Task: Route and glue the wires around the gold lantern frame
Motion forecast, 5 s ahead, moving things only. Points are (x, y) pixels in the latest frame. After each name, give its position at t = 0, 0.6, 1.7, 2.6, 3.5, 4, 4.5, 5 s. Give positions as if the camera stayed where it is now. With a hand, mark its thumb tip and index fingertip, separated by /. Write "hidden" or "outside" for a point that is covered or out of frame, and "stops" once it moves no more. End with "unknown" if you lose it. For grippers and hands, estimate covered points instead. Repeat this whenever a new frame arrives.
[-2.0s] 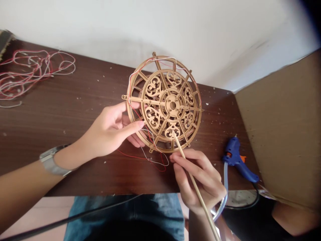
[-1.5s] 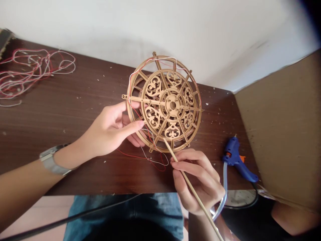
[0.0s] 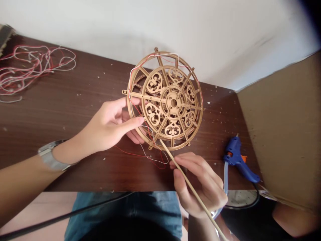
round gold lantern frame with red and white wires: (168, 101) (167, 101) (167, 101) (167, 101) (166, 102) (165, 104) (167, 110) (167, 110)
long thin wooden stick: (196, 194) (197, 194) (201, 199) (212, 192) (215, 190) (264, 80) (220, 90) (220, 89)
left hand: (149, 120)/(145, 104) (148, 120)/(144, 103) (150, 122)/(146, 103) (149, 121)/(145, 104) (149, 122)/(146, 103) (147, 123)/(146, 106) (151, 126)/(152, 109) (149, 125)/(153, 107)
right hand: (177, 168)/(175, 160) (178, 170)/(170, 162) (176, 174)/(167, 171) (177, 165)/(170, 163) (179, 165)/(173, 161) (198, 85)/(181, 89) (164, 93)/(152, 94) (160, 92)/(151, 96)

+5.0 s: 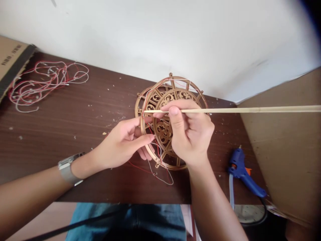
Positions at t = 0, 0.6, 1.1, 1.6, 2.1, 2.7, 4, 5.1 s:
round gold lantern frame with red and white wires: (175, 122) (175, 123) (175, 122) (175, 123) (176, 123) (174, 125) (174, 128) (174, 131)
long thin wooden stick: (228, 110) (228, 139) (219, 115) (224, 126) (214, 137) (209, 133) (203, 111) (202, 118)
left hand: (158, 137)/(160, 118) (160, 139)/(157, 137) (160, 138)/(160, 121) (159, 137)/(160, 124) (161, 138)/(159, 132) (154, 124)/(151, 138) (153, 122)/(151, 139) (158, 128)/(153, 138)
right hand: (172, 109)/(162, 111) (161, 117)/(156, 122) (173, 111)/(162, 112) (168, 116)/(158, 118) (166, 120)/(157, 121) (162, 119)/(152, 120) (190, 111)/(178, 98) (160, 117)/(150, 118)

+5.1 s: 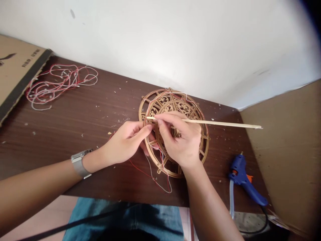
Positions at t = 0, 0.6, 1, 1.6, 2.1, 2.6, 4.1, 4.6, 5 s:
long thin wooden stick: (203, 123) (201, 128) (199, 133) (197, 132) (196, 132) (196, 132) (193, 130) stops
left hand: (161, 130)/(156, 139) (161, 130)/(154, 141) (161, 130)/(154, 140) (152, 134)/(154, 142) (151, 135)/(154, 142) (155, 134)/(154, 141) (158, 136)/(156, 137) (157, 134)/(155, 137) (162, 138)/(154, 139)
right hand: (163, 120)/(154, 120) (160, 123)/(152, 123) (160, 124)/(151, 123) stops

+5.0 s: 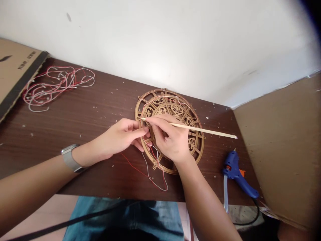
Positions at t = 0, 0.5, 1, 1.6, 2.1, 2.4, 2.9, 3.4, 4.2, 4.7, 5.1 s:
long thin wooden stick: (189, 128) (187, 127) (189, 126) (190, 127) (189, 125) (188, 122) (202, 121) (214, 166) (202, 166) (202, 161) (200, 164)
left hand: (158, 136)/(151, 138) (153, 136)/(152, 138) (153, 141)/(152, 137) (150, 141)/(150, 138) (152, 137)/(158, 130) (152, 137)/(158, 129) (153, 135)/(157, 128) (153, 132)/(158, 127) (152, 136)/(156, 129) stops
right hand: (154, 123)/(145, 122) (155, 122)/(147, 121) (155, 122)/(146, 122) (157, 122)/(148, 122) (159, 121)/(150, 122) (160, 119)/(151, 121) (171, 113)/(165, 110) (177, 163)/(174, 163) (167, 162)/(163, 163) (181, 161)/(179, 161) (172, 166)/(170, 167)

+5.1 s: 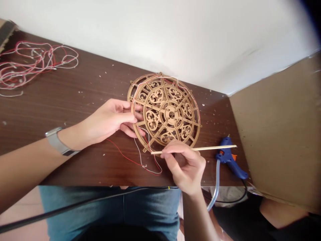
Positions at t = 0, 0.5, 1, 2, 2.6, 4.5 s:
round gold lantern frame with red and white wires: (168, 115) (168, 115) (167, 115) (167, 115) (167, 115) (185, 79)
long thin wooden stick: (194, 149) (195, 149) (196, 150) (197, 151) (196, 151) (250, 135)
left hand: (144, 122)/(148, 115) (144, 122)/(148, 117) (145, 122)/(147, 118) (145, 122)/(149, 117) (144, 122)/(150, 115) (45, 33)/(62, 53)
right hand: (165, 153)/(163, 153) (162, 151)/(160, 152) (163, 152)/(159, 153) (163, 151)/(160, 153) (162, 151)/(160, 153) (250, 112)/(242, 135)

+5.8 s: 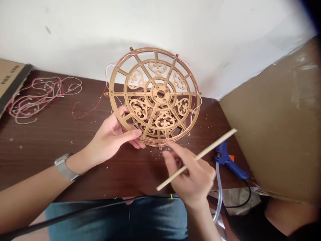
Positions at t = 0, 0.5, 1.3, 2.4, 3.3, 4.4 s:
round gold lantern frame with red and white wires: (156, 96) (159, 96) (158, 95) (149, 84) stops
long thin wooden stick: (197, 159) (180, 152) (187, 155) (170, 159) (187, 149) (224, 144)
left hand: (144, 134)/(138, 114) (148, 137)/(142, 118) (148, 139)/(141, 116) (145, 133)/(134, 117) (144, 132)/(133, 115) (143, 134)/(131, 118)
right hand: (169, 150)/(168, 143) (156, 147)/(152, 143) (161, 147)/(158, 147) (155, 142)/(152, 142) (165, 141)/(162, 136) (194, 133)/(194, 131)

